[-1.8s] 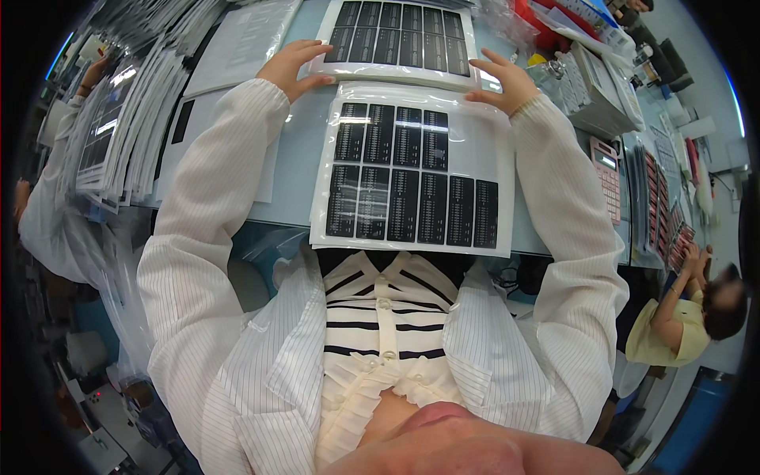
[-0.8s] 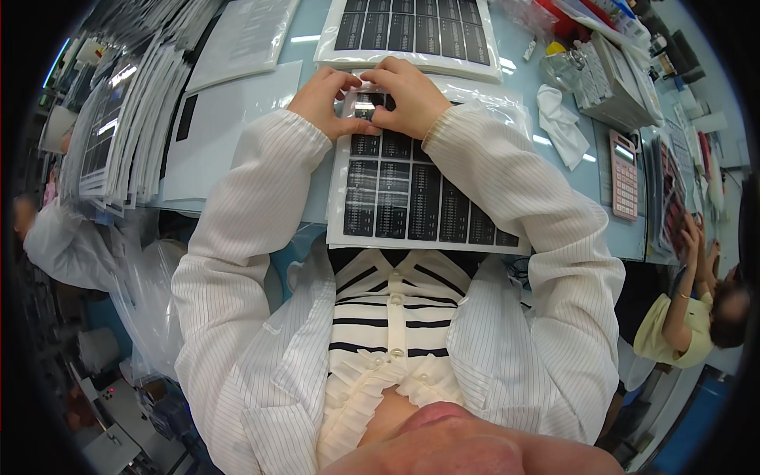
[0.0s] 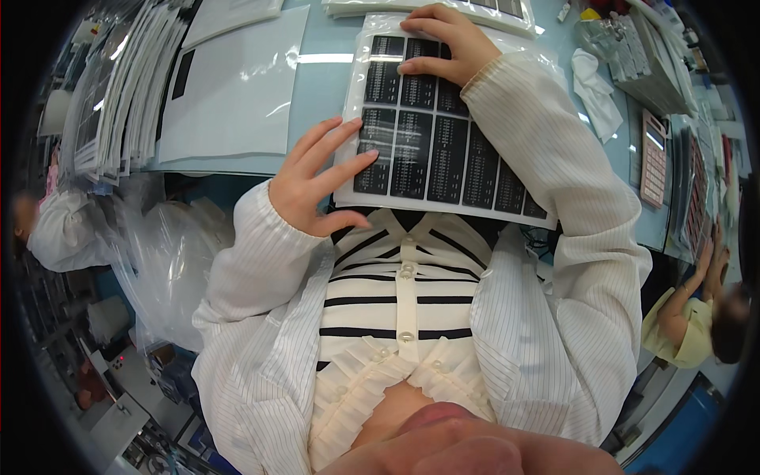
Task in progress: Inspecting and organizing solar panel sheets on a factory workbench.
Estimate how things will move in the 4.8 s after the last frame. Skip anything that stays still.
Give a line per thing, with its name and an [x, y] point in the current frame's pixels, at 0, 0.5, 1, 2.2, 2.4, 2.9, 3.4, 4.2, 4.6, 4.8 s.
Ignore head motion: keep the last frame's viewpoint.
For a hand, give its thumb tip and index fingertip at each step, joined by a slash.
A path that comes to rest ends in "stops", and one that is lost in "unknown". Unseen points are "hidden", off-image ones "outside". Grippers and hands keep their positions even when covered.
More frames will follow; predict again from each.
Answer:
white sheet with ten black panels: [449, 116] [456, 97] [456, 89] [529, 71] [543, 127] [526, 170] [505, 117] [467, 132] [467, 126] [462, 123]
left hand: [362, 219]/[371, 153] [364, 176]/[359, 165] [372, 177]/[359, 141] [373, 188]/[375, 148] [359, 180]/[356, 148] [370, 70]/[377, 37] [414, 35]/[414, 34] [389, 28]/[406, 42] [387, 24]/[404, 40] [375, 14]/[391, 34]
right hand: [408, 63]/[408, 18] [422, 52]/[424, 7] [485, 154]/[466, 120] [553, 120]/[536, 68] [617, 187]/[612, 132] [644, 171]/[631, 137] [598, 60]/[586, 41] [435, 27]/[400, 1] [430, 27]/[414, 20] [418, 37]/[424, 28]

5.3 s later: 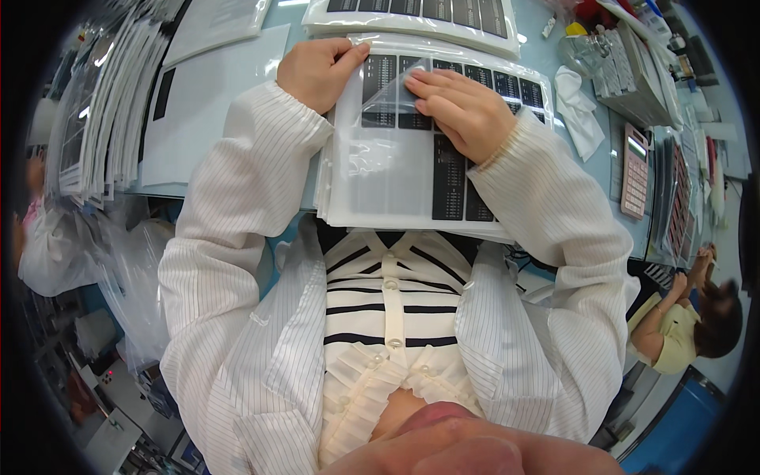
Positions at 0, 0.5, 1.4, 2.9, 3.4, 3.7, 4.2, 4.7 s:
white sheet with ten black panels: [437, 133] [421, 154] [437, 140] [452, 138] stops
clear protective plastic film: [423, 133] [440, 193] [505, 211] [637, 183] [329, 98] [161, 138] [158, 233] [147, 253]
left hand: [365, 50]/[356, 57] [348, 49]/[339, 60] [345, 48]/[334, 63] [348, 29]/[327, 36] [187, 207]/[143, 117] [111, 255]/[85, 223] [136, 272]/[142, 299] [89, 296]/[88, 290]
right hand: [429, 107]/[430, 101] [527, 223]/[527, 230] [580, 264]/[584, 261] [690, 275]/[697, 269] unknown

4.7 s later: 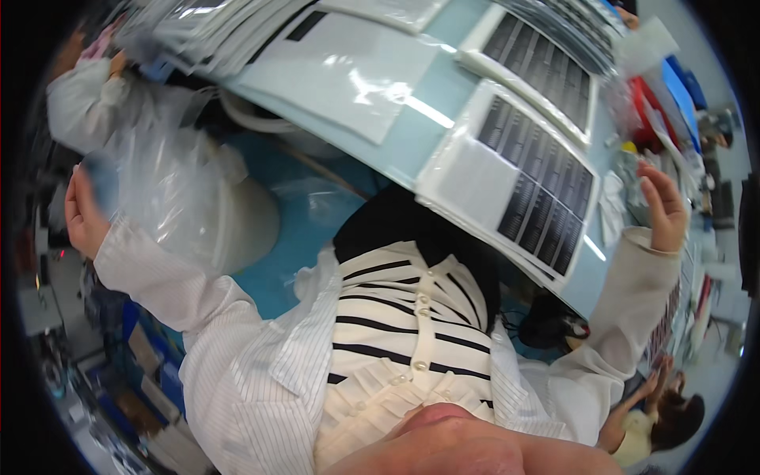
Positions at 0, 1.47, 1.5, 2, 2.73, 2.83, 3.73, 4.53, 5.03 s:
white sheet with ten black panels: [522, 176] [522, 188] [523, 188] [555, 161] [556, 151] stops
left hand: [84, 170]/[84, 167] [456, 125]/[432, 122] [456, 124]/[432, 122] [464, 79]/[441, 88] [455, 79]/[427, 76] [453, 79]/[427, 78] [457, 82]/[430, 84] [465, 81]/[437, 83] [463, 79]/[439, 83]
right hand: [646, 186]/[645, 171] [585, 222]/[583, 219] [584, 223]/[582, 221] [617, 213]/[615, 219] [625, 222]/[621, 222] [626, 224]/[623, 224] [629, 221]/[621, 223] [631, 225]/[625, 230] [633, 226]/[626, 230]

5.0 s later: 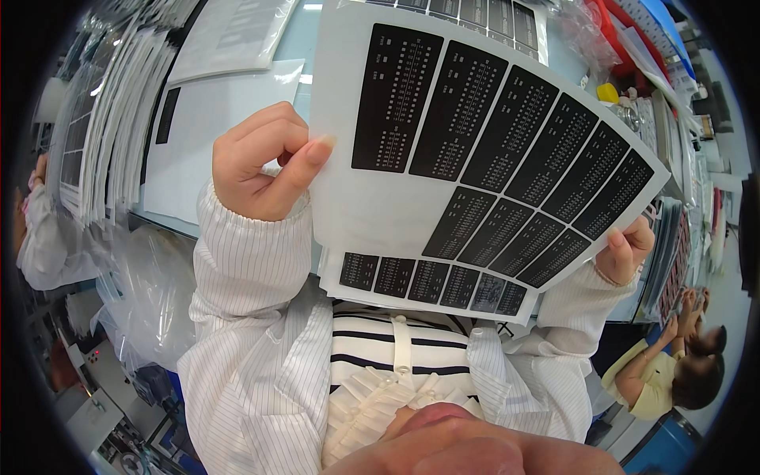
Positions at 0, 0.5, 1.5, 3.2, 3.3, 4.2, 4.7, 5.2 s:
left hand: [329, 143]/[306, 159] [320, 146]/[296, 163] [314, 147]/[288, 168] [309, 147]/[284, 167] stops

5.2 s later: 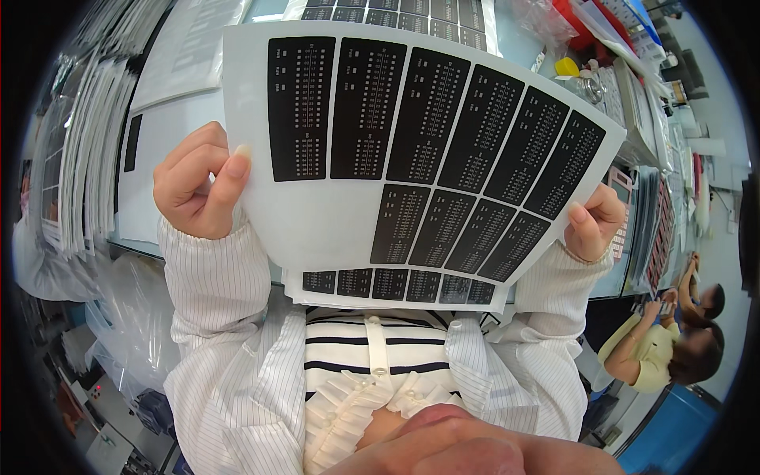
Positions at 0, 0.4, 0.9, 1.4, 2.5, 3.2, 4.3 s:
left hand: [244, 155]/[223, 179] [240, 156]/[221, 178] [231, 156]/[216, 184] [222, 157]/[215, 178] [220, 153]/[209, 182] [217, 158]/[210, 181] [205, 161]/[204, 181]
right hand: [575, 212]/[572, 212] [572, 215]/[570, 217] [566, 213]/[567, 217] [566, 217]/[565, 220] [565, 215]/[560, 214] [564, 214]/[561, 217] [560, 215]/[558, 221]

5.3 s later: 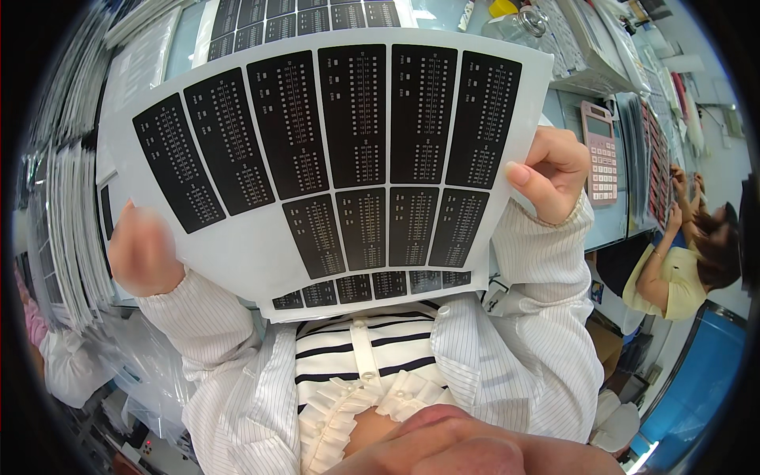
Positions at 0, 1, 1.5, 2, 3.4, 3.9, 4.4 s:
white sheet with ten black panels: [332, 190] [333, 184] [338, 184] [342, 182] [315, 25] [311, 29] [332, 28]
left hand: [151, 217]/[159, 234] [145, 216]/[162, 224] [194, 186]/[188, 212] [244, 256]/[240, 245] [167, 122]/[157, 157] [165, 131]/[157, 165] [158, 138]/[148, 176]
right hand: [512, 169]/[521, 179] [508, 166]/[511, 169] [478, 138]/[476, 148] [465, 155]/[468, 164] [534, 40]/[525, 32] [547, 44]/[533, 34] unknown

